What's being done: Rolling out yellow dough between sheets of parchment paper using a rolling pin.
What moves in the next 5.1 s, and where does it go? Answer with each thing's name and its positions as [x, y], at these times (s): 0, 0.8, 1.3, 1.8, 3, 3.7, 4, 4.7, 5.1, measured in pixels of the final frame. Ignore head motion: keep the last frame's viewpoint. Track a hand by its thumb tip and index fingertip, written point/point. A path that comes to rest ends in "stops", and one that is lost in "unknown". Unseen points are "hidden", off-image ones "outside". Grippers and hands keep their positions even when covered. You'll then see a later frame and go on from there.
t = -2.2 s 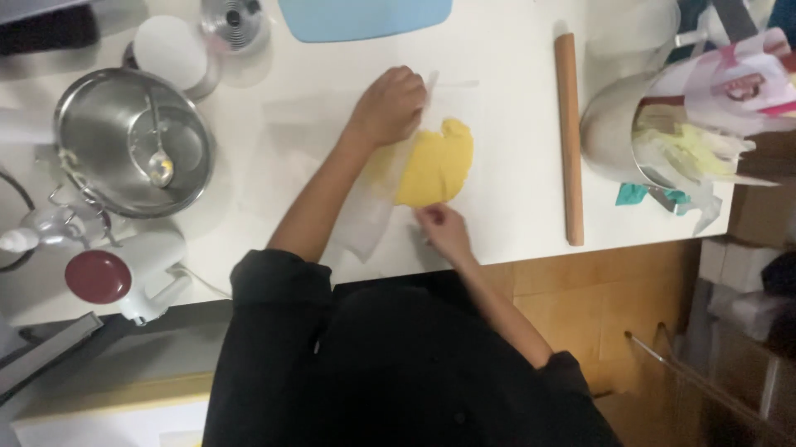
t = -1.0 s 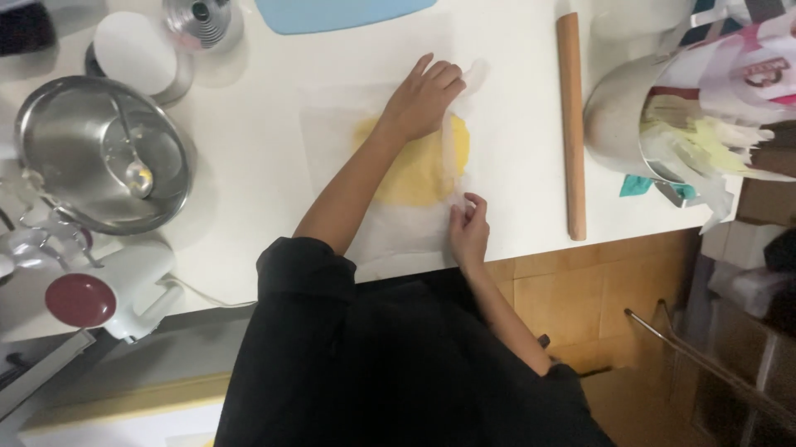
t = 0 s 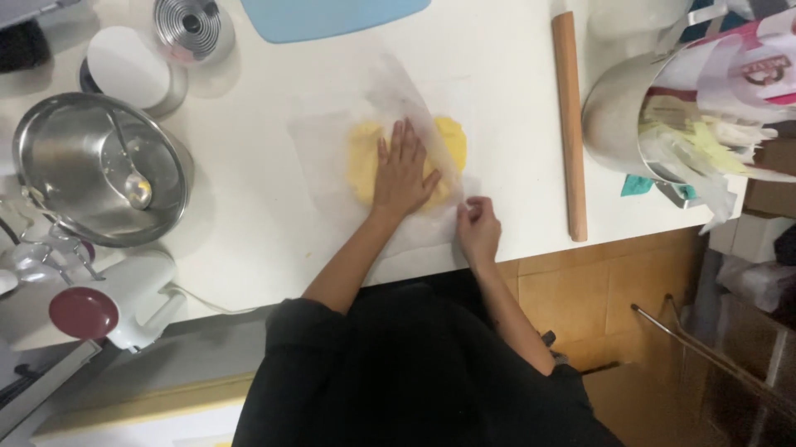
flattened yellow dough: [408, 161] [408, 161] [408, 161] [408, 161] [408, 161] [408, 161] [408, 161] [408, 161] [390, 158]
translucent parchment sheet: [379, 161] [392, 159] [381, 183] [402, 185] [389, 160] [398, 159] [398, 159] [398, 159] [387, 153]
translucent parchment sheet: [413, 168] [413, 168] [413, 168] [413, 168] [413, 168] [413, 168] [413, 168] [413, 168] [383, 155]
left hand: [438, 167]/[419, 129] [329, 134]/[310, 102] [319, 139]/[315, 127] [327, 122]/[327, 124] [421, 174]/[398, 133] [447, 182]/[446, 145] [464, 191]/[449, 136] [477, 185]/[469, 149] [427, 227]/[441, 199]
right hand: [462, 206]/[470, 203] [439, 118]/[465, 91] [427, 196]/[427, 188] [488, 152]/[494, 131] [427, 152]/[451, 115] [480, 148]/[490, 135] [436, 229]/[433, 212] [558, 189]/[576, 171] [555, 173]/[572, 158]

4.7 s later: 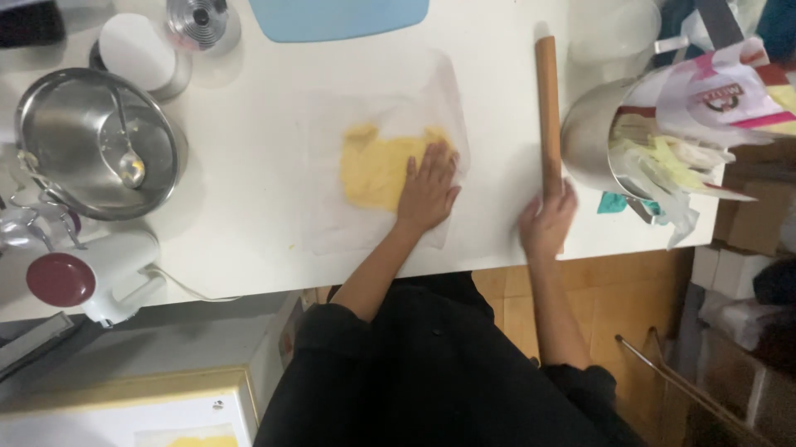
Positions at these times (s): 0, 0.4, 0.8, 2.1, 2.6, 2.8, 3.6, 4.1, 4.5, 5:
wooden rolling pin: [550, 144] [539, 134] [400, 184] [503, 121] stops
metal spoon: [126, 144] [126, 144] [126, 144] [335, 194] [403, 187] [386, 192] [378, 175] [385, 177] [383, 167] [345, 156]
flattened yellow dough: [393, 169] [379, 162] [361, 190] stops
translucent parchment sheet: [388, 164] [379, 163] [362, 178] [362, 178] [362, 178] [356, 188] [350, 196] stops
translucent parchment sheet: [386, 171] [369, 155] [334, 170] stops
left hand: [458, 190]/[452, 155] [409, 228]/[423, 201] [369, 251]/[371, 236] [310, 227]/[317, 211] [359, 206]/[362, 195] [305, 138]/[289, 112] [308, 216]/[293, 184] [316, 215]/[307, 185] [307, 182]/[277, 157] [293, 164]/[296, 168]
right hand: [535, 200]/[551, 182] [532, 184]/[548, 170] [403, 184]/[397, 171] [340, 207]/[322, 211] [397, 195]/[389, 198] [401, 197]/[398, 204] [399, 181]/[395, 178] [410, 191]/[398, 180] [395, 174]/[395, 172] [355, 160]/[355, 157]

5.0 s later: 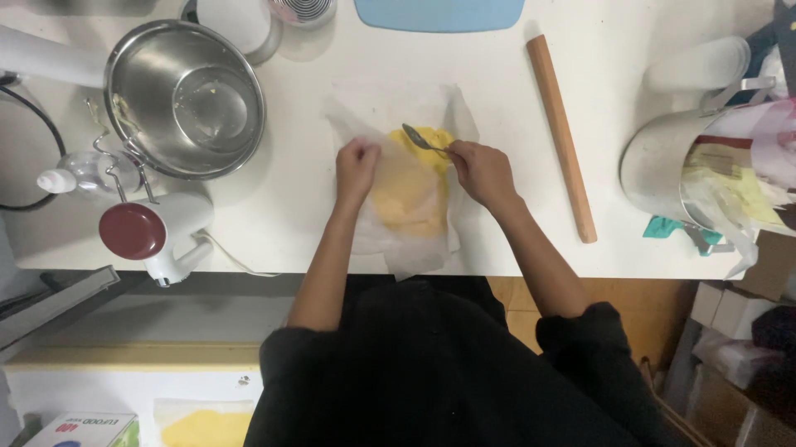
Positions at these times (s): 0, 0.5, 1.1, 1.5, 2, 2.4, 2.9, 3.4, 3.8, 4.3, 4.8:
metal spoon: [435, 148] [420, 150] [462, 163] [487, 169] [490, 173] [483, 169] [469, 157] [219, 116] [234, 117] [247, 113] [247, 113]
small lump of yellow dough: hidden hidden [440, 141] [440, 147] [452, 148] [455, 148] [442, 129] [209, 132] stops
translucent parchment sheet: [398, 189] [393, 201] [396, 200] [390, 201] [388, 198] [388, 198] [388, 198] [388, 198] [388, 198] [398, 201] [388, 201]
left hand: [377, 147]/[376, 151] [377, 182]/[377, 188] [378, 179]/[371, 178] [356, 164]/[349, 173] [457, 153]/[445, 127] [454, 152]/[454, 140] [427, 150]/[433, 123] [190, 172]/[157, 149] [304, 228]/[304, 226] [392, 224]/[399, 223] [365, 167]/[362, 177]
right hand: [452, 153]/[450, 151] [445, 153]/[437, 152] [477, 173]/[473, 170] [502, 176]/[503, 179] [499, 179]/[499, 182] [489, 174]/[491, 172] [476, 166]/[479, 163] [245, 143]/[228, 128] [254, 155]/[256, 148] [480, 156]/[483, 130] [424, 236]/[420, 210]

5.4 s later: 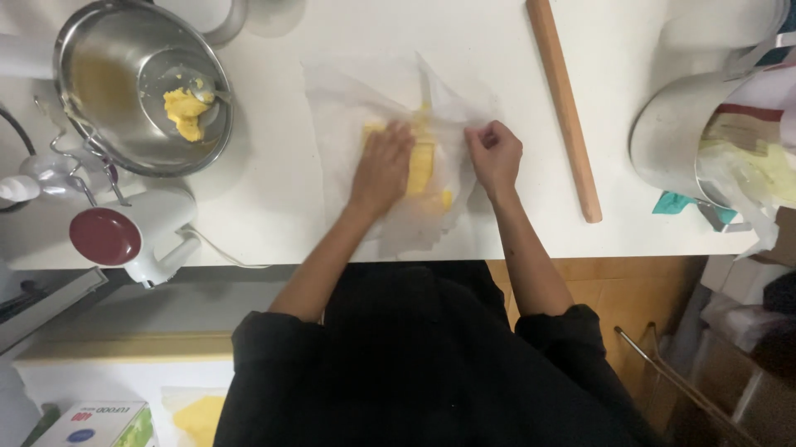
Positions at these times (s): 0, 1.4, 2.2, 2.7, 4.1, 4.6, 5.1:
wooden rolling pin: [565, 107] [571, 109] [424, 188] [423, 162] [442, 129] [425, 146] [421, 111]
flattened yellow dough: [408, 164] [408, 164] [408, 164] [408, 164] [400, 148] [382, 137] [382, 137]
translucent parchment sheet: [398, 155] [412, 159] [412, 159] [412, 159] [403, 148] [385, 140] [385, 140]
left hand: [408, 157]/[407, 132] [516, 206]/[515, 164] [381, 198]/[366, 168] [384, 154]/[345, 115] [364, 183]/[390, 168] [351, 145]/[317, 110] [330, 76]/[300, 39]
right hand: [473, 127]/[480, 140] [572, 162]/[591, 150] [454, 191]/[448, 168] [442, 146]/[452, 110] [457, 135]/[454, 120] [418, 148]/[436, 119] [421, 50]/[425, 7]

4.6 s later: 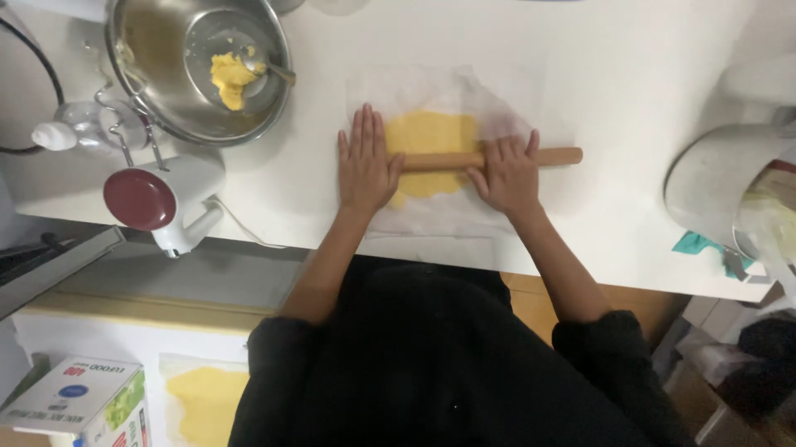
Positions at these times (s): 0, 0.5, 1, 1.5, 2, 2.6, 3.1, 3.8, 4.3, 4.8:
wooden rolling pin: [463, 160] [462, 119] [462, 98] [461, 94] [474, 96] [518, 84] [528, 152] [486, 195] [486, 156] [487, 151]
flattened yellow dough: [429, 154] [429, 154] [429, 154] [429, 154] [433, 145] [441, 150] [447, 171] [413, 143] stops
translucent parchment sheet: [435, 154] [435, 154] [435, 154] [435, 154] [423, 152] [426, 158] [448, 161] [407, 133] stops
translucent parchment sheet: [435, 161] [435, 161] [435, 161] [435, 161] [432, 158] [434, 163] [445, 169] [408, 138] stops
left hand: [402, 155]/[375, 114] [394, 81]/[371, 39] [398, 68]/[370, 24] [445, 163]/[424, 128] [452, 193]/[469, 163] [472, 140]/[442, 104] [449, 204]/[478, 198] [413, 206]/[412, 178] [426, 141]/[394, 101] [427, 183]/[402, 151]
right hand: [467, 168]/[490, 141] [492, 71]/[505, 28] [465, 63]/[480, 16] [455, 106]/[461, 82] [474, 112]/[480, 83] [519, 103]/[530, 77] [527, 163]/[526, 142] [491, 200]/[479, 182] [476, 128]/[490, 85] [492, 155]/[507, 107]

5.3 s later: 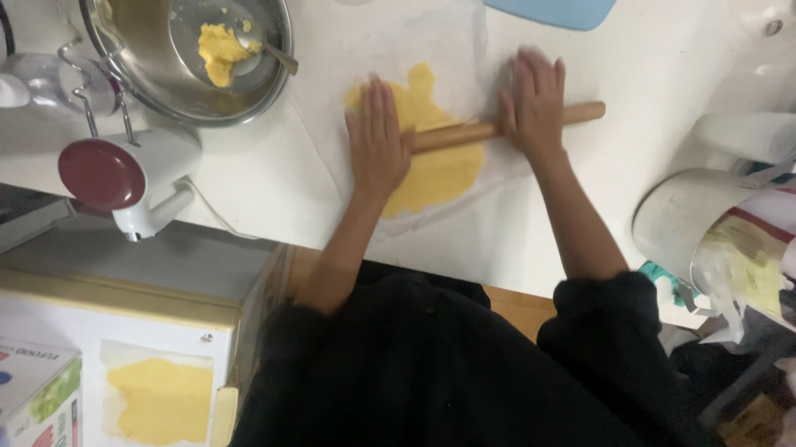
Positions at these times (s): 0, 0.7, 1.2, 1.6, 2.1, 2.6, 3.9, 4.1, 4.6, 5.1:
wooden rolling pin: [483, 130] [456, 189] [464, 139] [460, 144] [445, 158] [447, 160] [449, 78] [445, 67] [406, 162] [442, 202]
translucent parchment sheet: [408, 134] [408, 134] [408, 134] [408, 134] [417, 133] [395, 153] [410, 130] stops
left hand: [411, 135]/[385, 96] [410, 232]/[424, 214] [405, 115]/[372, 73] [412, 160]/[407, 138] [394, 166]/[401, 147] [397, 174]/[399, 158] [413, 46]/outside [408, 110]/[414, 76] [496, 231]/[504, 205] [390, 226]/[385, 194]
right hand: [503, 92]/[514, 61] [475, 193]/[471, 179] [474, 113]/[518, 75] [481, 99]/[510, 68] [485, 107]/[491, 87] [466, 173]/[459, 169] [450, 35]/outside [442, 57]/[454, 26] [415, 170]/[408, 151] [431, 211]/[439, 175]

